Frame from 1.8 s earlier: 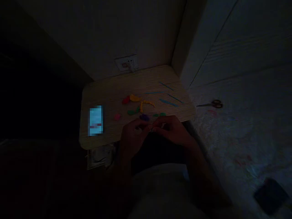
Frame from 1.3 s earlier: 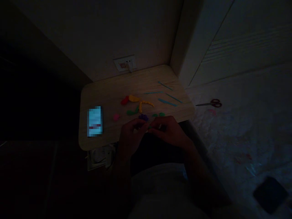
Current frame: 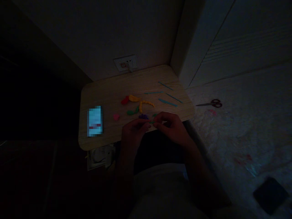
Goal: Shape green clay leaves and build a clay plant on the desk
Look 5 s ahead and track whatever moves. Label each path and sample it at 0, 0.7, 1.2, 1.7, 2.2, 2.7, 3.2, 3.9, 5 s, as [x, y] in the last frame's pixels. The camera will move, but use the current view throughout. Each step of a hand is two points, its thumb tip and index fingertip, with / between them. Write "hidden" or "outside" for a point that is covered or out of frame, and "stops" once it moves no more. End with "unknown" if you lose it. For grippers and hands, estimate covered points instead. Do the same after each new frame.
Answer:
small green clay leaf: [152, 122] [153, 124] [153, 124] [154, 124] [154, 125] [168, 117] [165, 117] [165, 117] [156, 123]
left hand: [151, 123]/[149, 122] [152, 125]/[148, 122] [151, 124]/[148, 123] [151, 124]/[148, 123] [151, 124]/[149, 122] [149, 121]/[149, 123] [150, 122]/[151, 123] [139, 119]/[139, 121] [155, 123]/[153, 122]
right hand: [153, 124]/[153, 124] [153, 123]/[155, 126] [150, 125]/[155, 127] [155, 121]/[157, 127] [156, 124]/[158, 126] [171, 115]/[170, 117] [167, 115]/[169, 117] [169, 115]/[169, 117] [158, 124]/[158, 124]

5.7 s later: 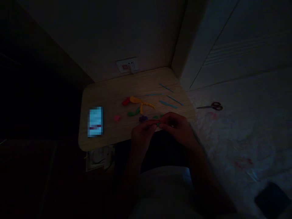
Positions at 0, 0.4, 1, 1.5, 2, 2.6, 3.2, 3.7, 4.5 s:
small green clay leaf: [157, 124] [156, 124] [157, 126] [158, 125] [156, 125] [159, 125] [158, 124] [164, 119] [159, 120]
left hand: [157, 125]/[158, 123] [156, 124]/[155, 123] [155, 125]/[154, 128] [155, 124]/[155, 125] [152, 123]/[154, 126] [157, 126]/[156, 126] [157, 123]/[151, 125] [153, 123]/[149, 124] [147, 123]/[146, 125]
right hand: [158, 124]/[160, 123] [157, 124]/[157, 124] [157, 125]/[158, 126] [158, 126]/[160, 128] [157, 126]/[157, 127] [159, 126]/[157, 123] [157, 125]/[159, 124] [164, 121]/[165, 119] [161, 121]/[159, 120]

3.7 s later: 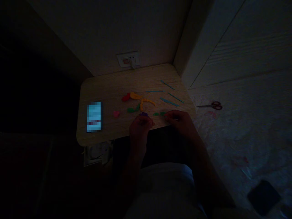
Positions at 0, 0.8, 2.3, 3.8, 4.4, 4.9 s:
green clay lump: [132, 110] [132, 110] [132, 110] [146, 119] [136, 116] [132, 114]
small green clay leaf: hidden hidden hidden hidden [176, 106] [157, 111]
left hand: [153, 120]/[149, 121] [147, 120]/[146, 121] [152, 123]/[152, 125] [149, 120]/[150, 116] [140, 117]/[140, 114] [131, 115]/[130, 112]
right hand: [164, 118]/[165, 117] [161, 119]/[159, 117] [169, 118]/[164, 117] [148, 118]/[147, 118] [177, 103]/[175, 104] [158, 113]/[157, 111]

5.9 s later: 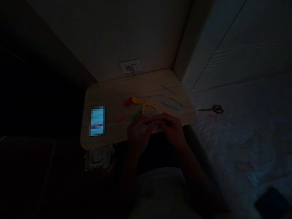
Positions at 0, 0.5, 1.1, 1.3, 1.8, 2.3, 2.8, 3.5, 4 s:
small green clay leaf: [153, 121] [151, 124] [152, 124] [152, 123] [152, 123] [153, 124] [154, 123] [155, 123] [162, 125]
left hand: [155, 123]/[153, 122] [152, 122]/[149, 121] [152, 122]/[150, 123] [151, 122]/[150, 124] [154, 124]/[152, 121] [153, 123]/[151, 124] [153, 124]/[151, 121] [153, 122]/[152, 126] [161, 128]/[159, 120]
right hand: [154, 122]/[153, 119] [149, 125]/[152, 123] [152, 124]/[153, 125] [150, 124]/[152, 126] [152, 123]/[153, 126] [153, 122]/[152, 126] [154, 123]/[154, 126] [156, 124]/[156, 125] [164, 125]/[165, 128]

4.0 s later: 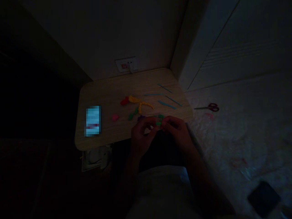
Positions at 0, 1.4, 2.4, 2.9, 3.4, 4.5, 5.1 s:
green clay lump: [131, 116] [131, 116] [131, 116] [131, 116] [131, 116] [148, 133] [134, 125]
left hand: [158, 127]/[156, 119] [154, 125]/[149, 122] [153, 125]/[153, 126] [151, 124]/[152, 125] [127, 114]/[126, 113] [147, 132]/[148, 134] [134, 123]/[134, 123]
right hand: [161, 124]/[162, 127] [163, 121]/[164, 121] [166, 120]/[164, 122] [165, 121]/[164, 122] [168, 119]/[167, 120] [146, 135]/[144, 133] [171, 114]/[171, 115]

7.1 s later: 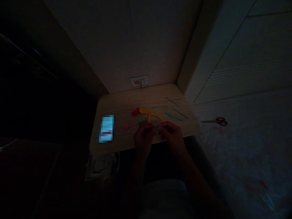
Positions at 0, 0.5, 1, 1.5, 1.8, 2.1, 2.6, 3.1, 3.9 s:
right hand: [155, 129]/[158, 128] [160, 128]/[158, 133] [155, 133]/[157, 131] [157, 130]/[157, 133] [154, 133]/[156, 133] [155, 131]/[155, 133] [158, 130]/[160, 133] [160, 128]/[158, 136] [157, 131]/[159, 134]

